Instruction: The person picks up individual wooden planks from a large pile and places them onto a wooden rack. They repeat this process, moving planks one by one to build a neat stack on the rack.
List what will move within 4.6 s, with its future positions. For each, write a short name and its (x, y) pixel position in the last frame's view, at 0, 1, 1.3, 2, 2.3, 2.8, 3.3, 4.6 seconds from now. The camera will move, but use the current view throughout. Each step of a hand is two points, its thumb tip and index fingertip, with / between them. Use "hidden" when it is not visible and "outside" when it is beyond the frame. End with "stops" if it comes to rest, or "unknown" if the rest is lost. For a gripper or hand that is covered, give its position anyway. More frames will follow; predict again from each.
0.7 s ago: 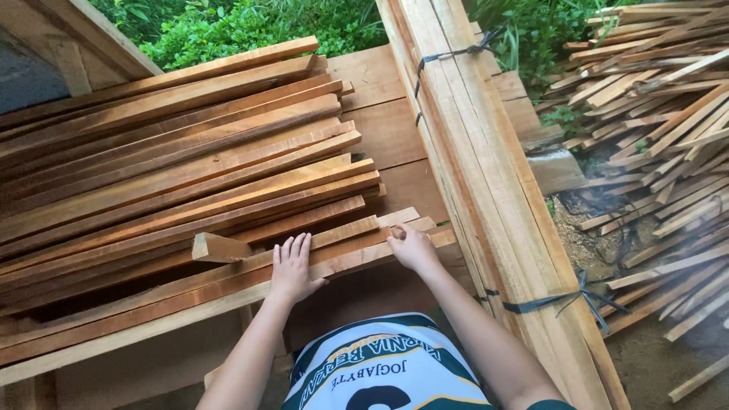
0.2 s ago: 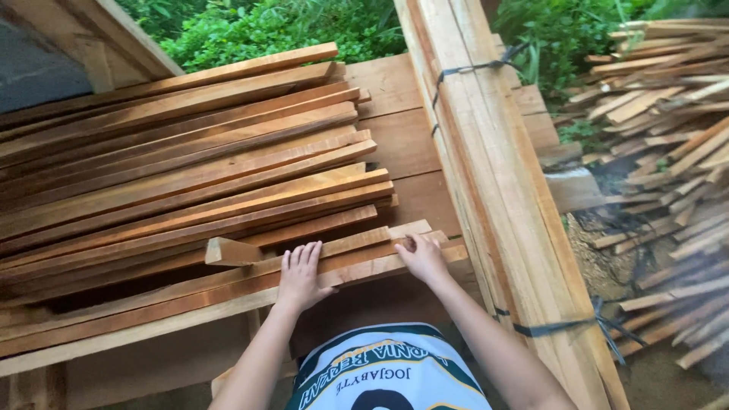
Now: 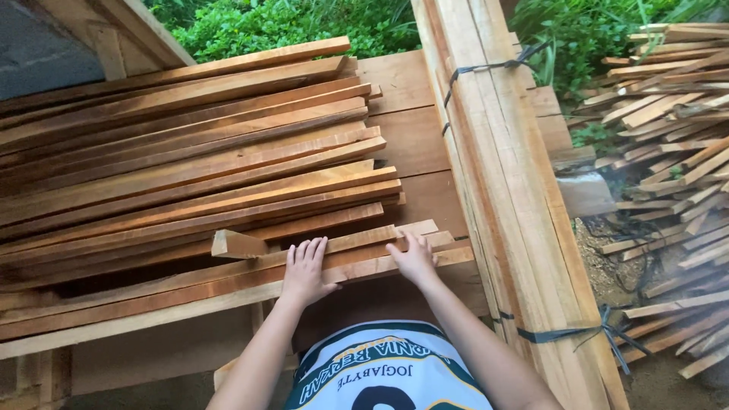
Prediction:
bunch of long wooden planks: (228, 288) (219, 290) (217, 291) (182, 290) (175, 284) (172, 279) (188, 280) (196, 292)
left hand: (334, 289)/(324, 238) (319, 294)/(307, 241) (316, 297)/(307, 242) (298, 293)/(281, 244) (296, 284)/(306, 297) (266, 263)/(285, 261) (303, 259)/(324, 262) (311, 295)/(306, 240)
right hand: (386, 244)/(400, 231) (420, 236)/(429, 229) (410, 237)/(424, 231) (371, 239)/(380, 236) (327, 240)/(339, 222) (318, 258)/(335, 241) (352, 252)/(365, 230) (382, 241)/(393, 232)

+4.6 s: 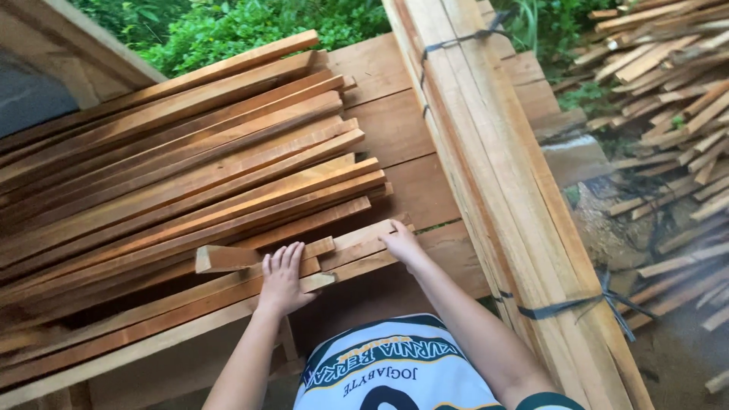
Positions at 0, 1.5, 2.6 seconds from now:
right hand: (380, 233)/(390, 223) (429, 253)/(440, 234) (400, 253)/(420, 226)

